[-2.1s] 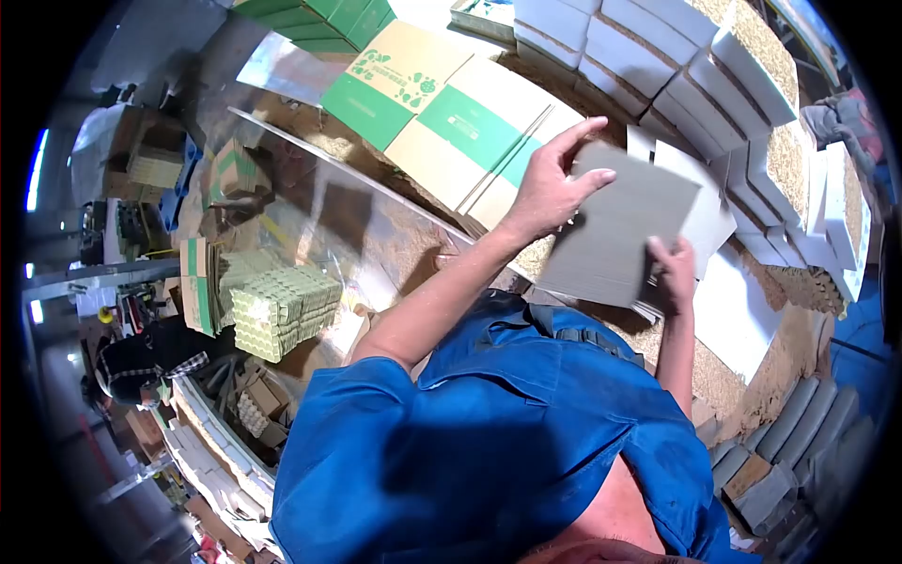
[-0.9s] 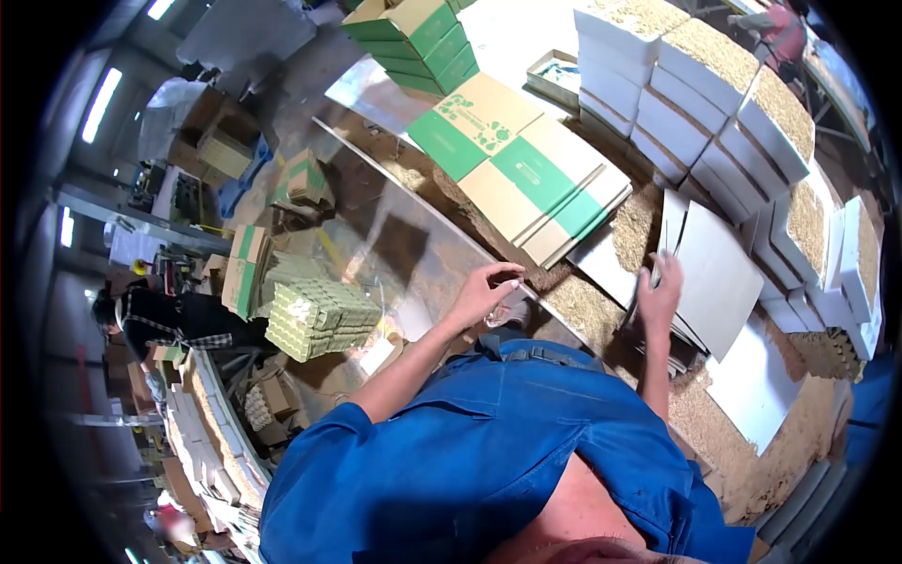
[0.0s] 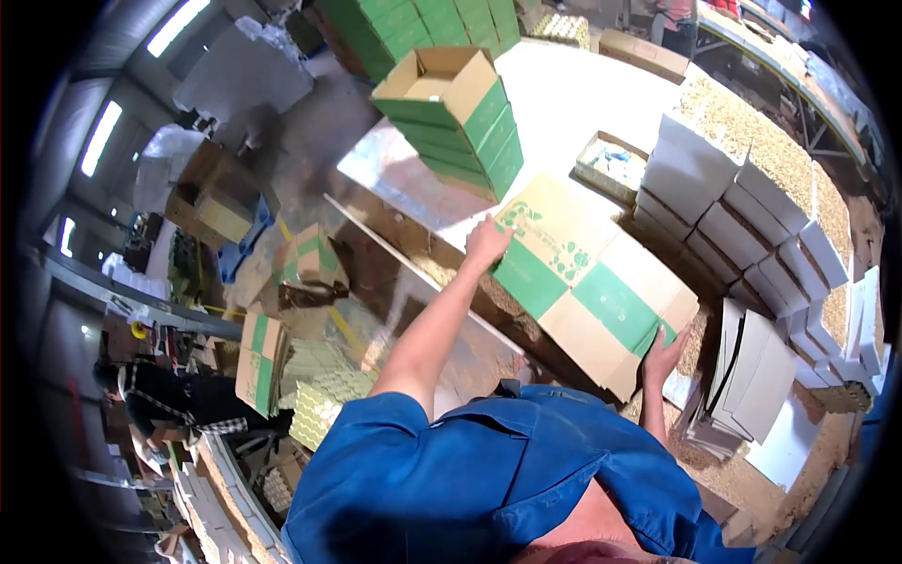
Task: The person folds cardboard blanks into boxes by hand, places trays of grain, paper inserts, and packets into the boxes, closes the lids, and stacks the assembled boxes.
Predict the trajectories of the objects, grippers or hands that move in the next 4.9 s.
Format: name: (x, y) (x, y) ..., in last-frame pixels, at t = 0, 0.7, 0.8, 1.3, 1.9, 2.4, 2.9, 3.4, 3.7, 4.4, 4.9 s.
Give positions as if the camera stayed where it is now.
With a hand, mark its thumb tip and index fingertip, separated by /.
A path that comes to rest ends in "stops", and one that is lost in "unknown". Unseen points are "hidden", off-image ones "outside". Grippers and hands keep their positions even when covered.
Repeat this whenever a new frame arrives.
brown and grey cardboard insert sheet: hidden hidden hidden (735, 309) (750, 309) (774, 353) (764, 336) stops
green and brown cardboard box: (589, 282) (592, 272) (589, 269) (592, 272) (598, 282) (586, 255) (599, 243) (578, 210) (594, 224) stops
left hand: (512, 231)/(492, 219) (515, 227)/(509, 215) (513, 225)/(506, 212) (524, 229)/(521, 220) (513, 234)/(515, 225) (497, 216)/(500, 208) (507, 206)/(509, 192) (486, 147)/(491, 150) (497, 155)/(508, 163) (502, 181)/(533, 162) (563, 166)/(564, 127)
right hand: (662, 330)/(689, 323) (677, 328)/(681, 308) (677, 331)/(680, 306) (712, 322)/(712, 314) (738, 306)/(736, 311) (772, 363)/(766, 375) (723, 290)/(721, 285) (733, 251)/(731, 244) (723, 265)/(745, 259) (710, 291)/(733, 237) (649, 214)/(687, 206)

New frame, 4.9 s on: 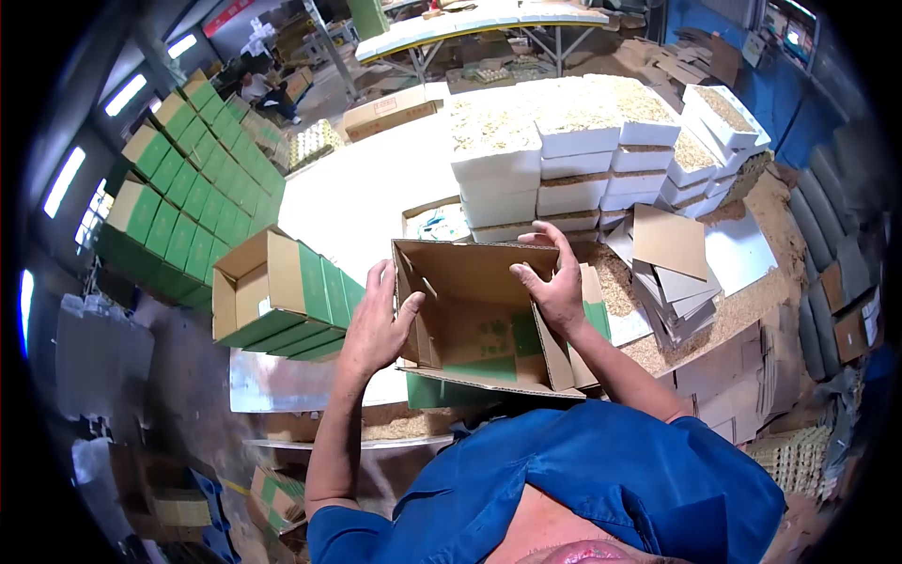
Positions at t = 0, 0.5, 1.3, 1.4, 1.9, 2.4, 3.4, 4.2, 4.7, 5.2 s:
green and brown cardboard box: (482, 319) (484, 332) (482, 339) (484, 342) (483, 312) (468, 355) (490, 317) (497, 314) (447, 321) (492, 372)
white foam tray of grain: (493, 128) (493, 128) (493, 128) (493, 128) (493, 128) (493, 128) (493, 128) (517, 176) (539, 287) (489, 299)
left hand: (420, 294)/(392, 257) (419, 385)/(445, 317) (449, 344)/(409, 289) (447, 347)/(425, 301) (426, 312)/(418, 290) (364, 318)/(392, 332) (432, 332)/(424, 305) (429, 329)/(415, 300) (425, 320)/(418, 302) (395, 320)/(425, 318)
right hand: (514, 266)/(534, 229) (517, 283)/(518, 263) (529, 323)/(520, 314) (536, 335)/(528, 324) (545, 358)/(559, 306) (553, 391)/(541, 334) (534, 143)/(540, 169) (574, 182)/(569, 180) (592, 232)/(582, 235) (519, 239)/(509, 245)

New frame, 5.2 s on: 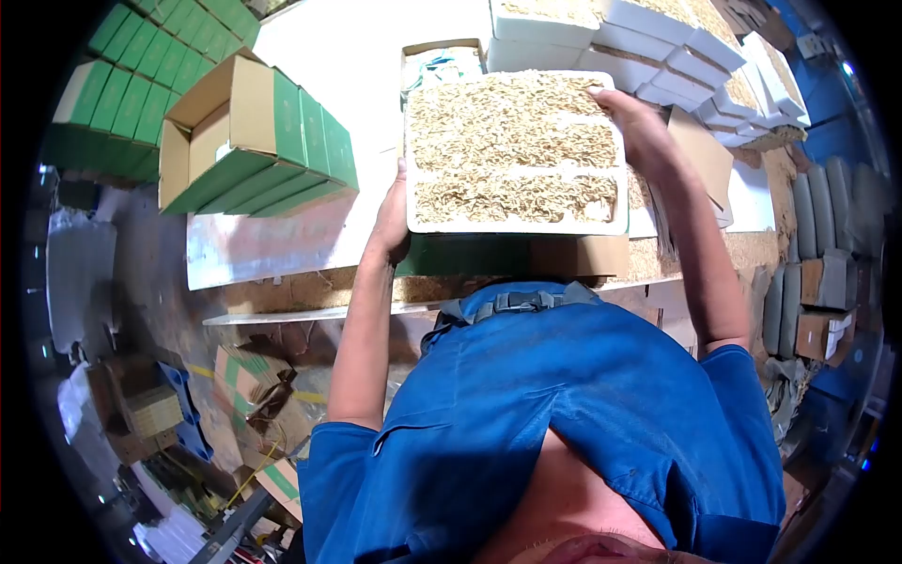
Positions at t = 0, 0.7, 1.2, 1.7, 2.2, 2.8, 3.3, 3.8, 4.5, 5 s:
brown and grey cardboard insert sheet: (705, 158) (705, 158) (698, 157) (747, 146) (561, 115) (508, 178) stops
green and brown cardboard box: (500, 240) (520, 170) (520, 170) (520, 170) (501, 203) (519, 172) stops
white foam tray of grain: (514, 152) (510, 184) (510, 184) (510, 184) (510, 184) hidden hidden hidden hidden hidden
left hand: (398, 161)/(431, 163) (507, 229)/(529, 168) (493, 228)/(520, 171) (494, 214)/(516, 168) (414, 157)/(400, 126) (425, 169)/(422, 146) (405, 103)/(403, 92) (418, 70)/(415, 70) (435, 70)/(429, 69) (420, 59)/(416, 58)
right hand: (594, 89)/(571, 92) (608, 108)/(601, 94) (678, 179)/(697, 157) (750, 150)/(747, 134) (566, 64)/(524, 30) (525, 197)/(493, 149) (549, 207)/(532, 150) (552, 194)/(534, 147) stops

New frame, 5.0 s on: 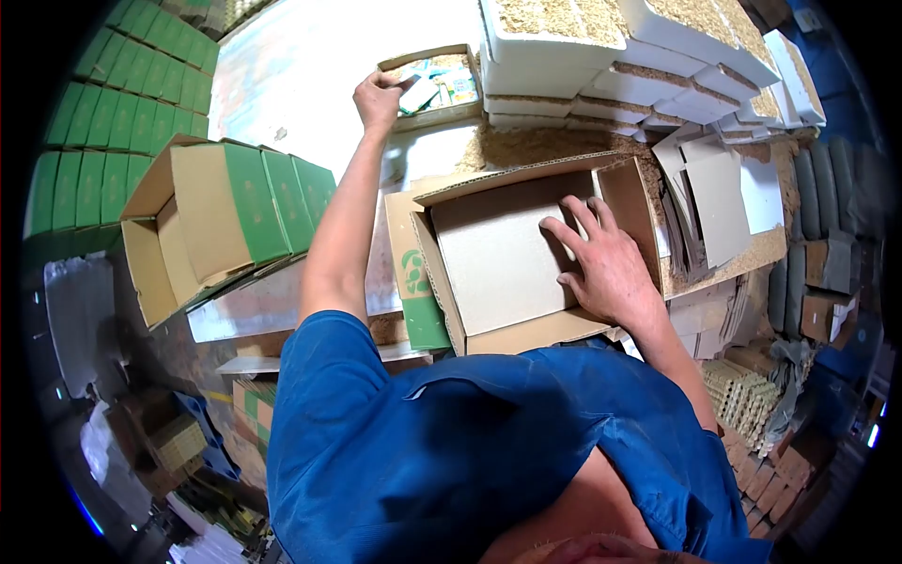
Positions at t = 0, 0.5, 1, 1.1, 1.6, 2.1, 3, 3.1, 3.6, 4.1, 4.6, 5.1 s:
brown and grey cardboard insert sheet: (516, 251) (516, 251) (516, 251) (516, 251) (526, 270) (529, 276) (153, 234) (130, 232) (167, 234) hidden hidden hidden
green and brown cardboard box: (533, 257) (533, 257) (533, 257) (533, 257) (525, 255) (519, 253) (153, 249) (146, 247) (151, 234) (157, 227) (147, 238) (147, 238)
small colorful packet: (417, 94) (505, 187) (536, 282) (536, 282) (521, 257) (512, 257) (147, 258) (123, 259) (122, 263) (124, 254) (126, 279) (126, 279)
green and brown cardboard box: (409, 268) (409, 268) (409, 268) (409, 268) (409, 268) (409, 268) (409, 268) (409, 268) (409, 268) (409, 268) (516, 233) (529, 241)
left hand: (401, 83)/(396, 81) (480, 173)/(496, 149) (465, 267)/(494, 215) (441, 256)/(449, 209) (485, 272)/(435, 222) (441, 277)/(419, 235) (144, 305)/(152, 280) (154, 298)/(160, 277) (147, 276)/(151, 248) (136, 269)/(154, 257) (349, 294)/(352, 277) (394, 311)/(378, 293)
right hand: (575, 272)/(555, 223) (574, 273)/(562, 224) (686, 268)/(687, 234) (673, 231)/(667, 204) (573, 242)/(577, 209) (601, 236)/(594, 222) (171, 172)/(180, 176) (172, 176)/(193, 173) (170, 204)/(220, 200) (200, 206)/(250, 195) (612, 236)/(634, 218) (673, 229)/(671, 211)

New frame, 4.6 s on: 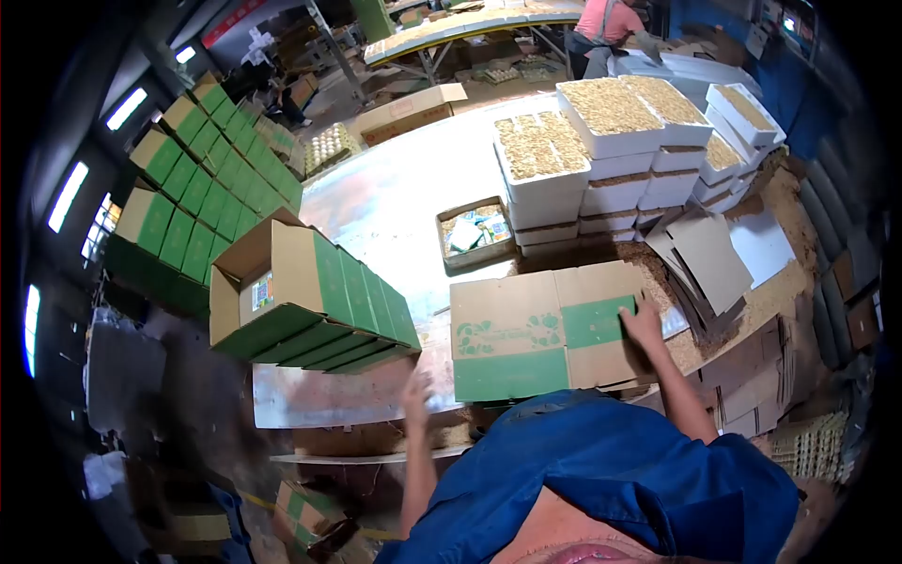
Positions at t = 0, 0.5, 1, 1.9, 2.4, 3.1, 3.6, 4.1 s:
green and brown cardboard box: (550, 331) (534, 308) (552, 315) (569, 330) (552, 315) (548, 317) (550, 316) (551, 328)
left hand: (419, 376)/(421, 368) (455, 370)/(444, 356) (423, 349)/(430, 353) (482, 368)/(485, 350) (479, 316)/(458, 267) (530, 316)/(526, 295) (510, 346)/(497, 316) (508, 340)/(452, 292)
right hand: (622, 313)/(637, 294) (651, 277)/(648, 267) (662, 259)/(668, 237) (669, 269)/(663, 244) (633, 279)/(618, 247) (587, 272)/(587, 262) (587, 277)/(585, 267) (601, 260)/(595, 253)

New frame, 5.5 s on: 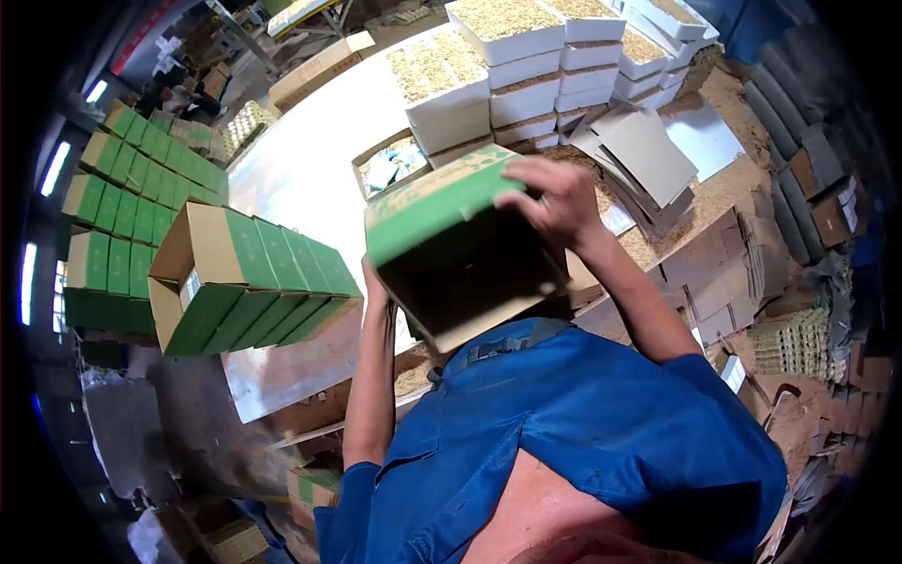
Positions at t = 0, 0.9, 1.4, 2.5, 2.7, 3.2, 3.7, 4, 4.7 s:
grey cardboard insert sheet: (644, 152) (644, 152) (644, 152) (644, 152) (644, 152) (644, 152) (636, 147) (639, 145) (645, 102)
green and brown cardboard box: (465, 247) (486, 241) (486, 242) (492, 296) (483, 306) (485, 246) stops
white foam tray of grain: (505, 23) (498, 21) (534, 47) (490, 218) (481, 231) (493, 253) stops
left hand: (390, 244)/(399, 239) (431, 261)/(408, 236) (427, 261)/(407, 235) (397, 254)/(415, 242) (393, 256)/(409, 243) (466, 295)/(488, 238) (478, 267)/(487, 240) (370, 186)/(372, 176) (389, 182)/(378, 183)
right hand: (498, 201)/(509, 176) (530, 22)/(542, 32) (580, 54)/(572, 61) (530, 159)/(525, 165) (523, 180)/(515, 174) (527, 192)/(514, 171) (635, 192)/(653, 159) (645, 189)/(653, 164) (673, 130)/(674, 120)

